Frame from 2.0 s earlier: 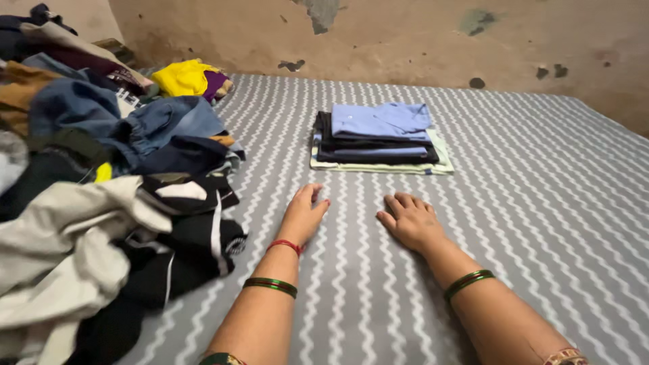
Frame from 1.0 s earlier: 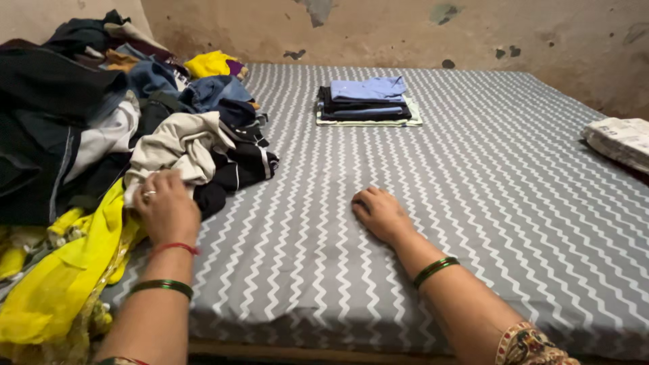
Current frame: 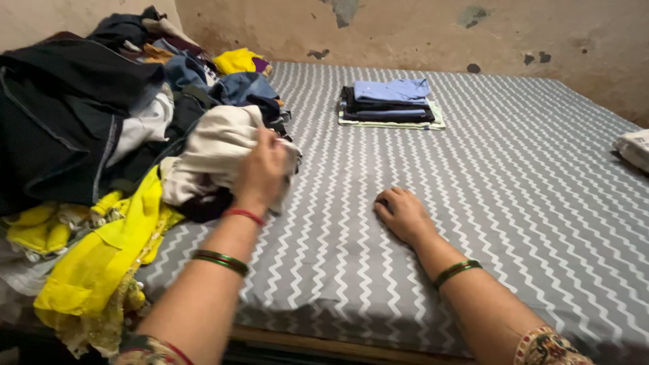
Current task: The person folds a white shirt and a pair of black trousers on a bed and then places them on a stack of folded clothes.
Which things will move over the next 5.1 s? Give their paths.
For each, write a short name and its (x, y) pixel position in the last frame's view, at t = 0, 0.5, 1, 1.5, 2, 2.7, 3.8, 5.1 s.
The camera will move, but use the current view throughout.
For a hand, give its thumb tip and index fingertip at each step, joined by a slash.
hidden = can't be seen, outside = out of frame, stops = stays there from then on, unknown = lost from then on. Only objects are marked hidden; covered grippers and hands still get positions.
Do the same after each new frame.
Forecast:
white short-sleeved shirt: (229, 144) (302, 184) (386, 189) (377, 186) (397, 190) (398, 195) (393, 194) (423, 185)
left hand: (280, 143)/(274, 139) (393, 199)/(392, 193) (363, 212)/(349, 189) (312, 190)/(309, 183) (337, 193)/(333, 192) (368, 226)/(380, 213) (380, 188)/(365, 186) (392, 167)/(394, 165)
right hand: (376, 206)/(380, 201) (386, 202)/(379, 196) (452, 177)/(453, 178) (416, 202)/(415, 190) (512, 157)/(508, 161) (383, 242)/(396, 207) (410, 217)/(405, 204) (519, 191)/(514, 180)

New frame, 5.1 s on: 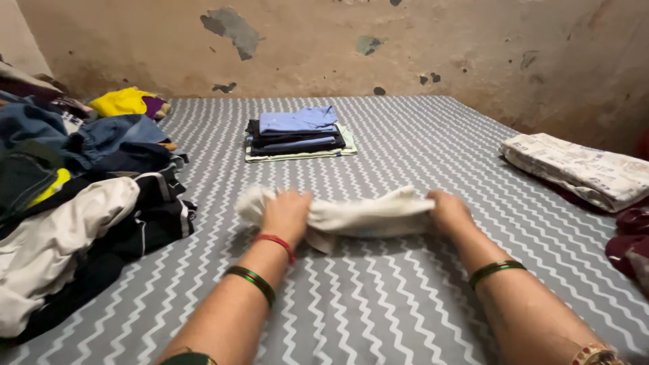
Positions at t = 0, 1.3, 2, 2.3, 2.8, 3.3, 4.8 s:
white short-sleeved shirt: (343, 216) (329, 246) (328, 269) (321, 264) (320, 270) (324, 272) (321, 260)
left hand: (302, 206)/(305, 202) (244, 326)/(247, 316) (202, 301)/(175, 305) (194, 281)/(174, 273) (212, 226)/(209, 229) (249, 228)/(234, 232) (228, 200)/(213, 197)
right hand: (432, 209)/(426, 197) (476, 253)/(462, 247) (452, 250)/(443, 244) (382, 261)/(383, 253) (391, 201)/(387, 201) (400, 189)/(399, 190) (404, 177)/(406, 174)

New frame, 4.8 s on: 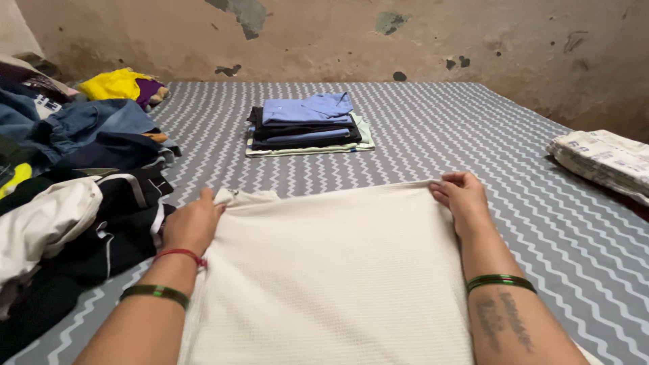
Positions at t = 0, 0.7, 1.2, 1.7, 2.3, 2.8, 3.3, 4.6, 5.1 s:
white short-sleeved shirt: (335, 279) (346, 284) (345, 283) (344, 286) (345, 285) (345, 285) (340, 278) (311, 271) (323, 271)
left hand: (224, 205)/(207, 201) (236, 221)/(210, 204) (313, 304)/(303, 262) (302, 328)/(293, 283) (177, 304)/(154, 285) (218, 341)/(209, 294) (194, 302)/(193, 280) (228, 212)/(218, 193) (222, 210)/(217, 193)
right hand: (440, 182)/(442, 178) (459, 204)/(470, 202) (478, 246)/(497, 251) (519, 287)/(541, 255) (446, 303)/(452, 270) (448, 303)/(453, 270) (481, 272)/(496, 245) (279, 190)/(282, 185) (286, 177)/(286, 160)

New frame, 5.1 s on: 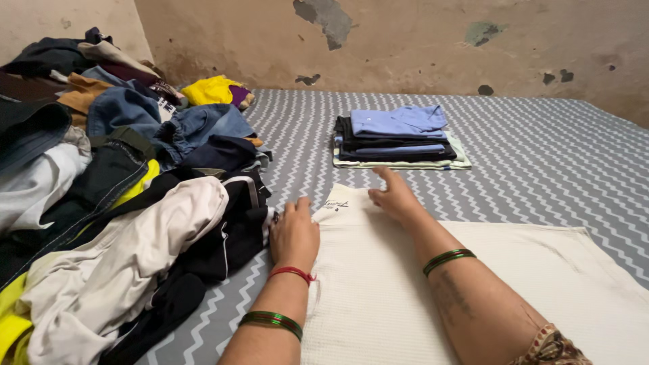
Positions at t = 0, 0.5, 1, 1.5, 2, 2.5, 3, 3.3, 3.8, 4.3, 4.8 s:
white short-sleeved shirt: (416, 299) (419, 304) (445, 313) (445, 313) (445, 313) (445, 313) (453, 312) (449, 291) (439, 279) (447, 281) (441, 282)
left hand: (313, 220)/(309, 201) (365, 244)/(350, 216) (361, 240)/(347, 214) (355, 240)/(344, 214) (402, 303)/(389, 263) outside outside (452, 361)/(430, 352) (427, 333)/(415, 325) outside outside
right hand: (372, 190)/(373, 172) (359, 203)/(353, 192) (459, 265)/(458, 233) (534, 242)/(551, 223) (580, 294)/(593, 265) outside outside outside outside outside outside

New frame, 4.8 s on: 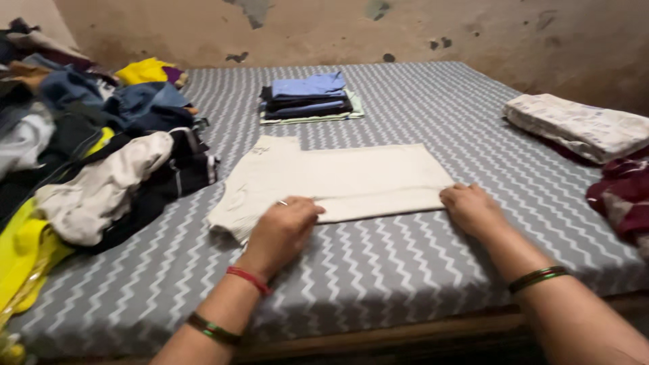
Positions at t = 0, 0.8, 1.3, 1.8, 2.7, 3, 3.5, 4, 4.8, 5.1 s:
white short-sleeved shirt: (330, 185) (343, 186) (355, 182) (341, 186) (336, 186) (351, 184) (351, 186) (350, 187) (346, 187) (344, 188)
left hand: (313, 221)/(317, 215) (224, 213)/(232, 213) (229, 219)/(222, 209) (223, 228)/(219, 215) (238, 227)/(239, 228) (236, 228)/(240, 219) (255, 234)/(253, 218) (254, 231)/(249, 215) (243, 226)/(242, 215) (247, 229)/(244, 207)
right hand: (445, 199)/(442, 198) (274, 235)/(269, 224) (307, 185)/(305, 169) (333, 201)/(335, 196) (401, 183)/(394, 177) (306, 175)/(319, 180) (294, 185)/(305, 180) (280, 186)/(283, 181) (298, 213)/(289, 210) (308, 193)/(299, 197)

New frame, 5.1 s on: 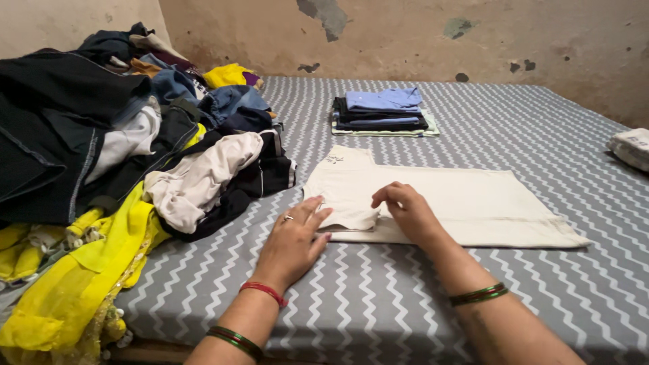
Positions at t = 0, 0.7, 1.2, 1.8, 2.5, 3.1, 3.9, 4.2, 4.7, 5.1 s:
white short-sleeved shirt: (436, 205) (424, 201) (424, 201) (424, 201) (423, 211) (429, 202) (438, 207) stops
left hand: (329, 235)/(327, 213) (391, 218)/(393, 202) (422, 249)/(421, 225) (424, 220)/(412, 211) (390, 172)/(389, 168) (379, 165)/(374, 162) (381, 202)/(376, 201) stops
right hand: (386, 205)/(377, 209) (401, 245)/(402, 216) (522, 243)/(532, 221) (510, 218)/(504, 212) (476, 172)/(469, 168) (499, 170)/(496, 167) (539, 207)/(533, 202) (545, 210)/(526, 210) (544, 210)/(526, 208) (552, 206)/(539, 200)

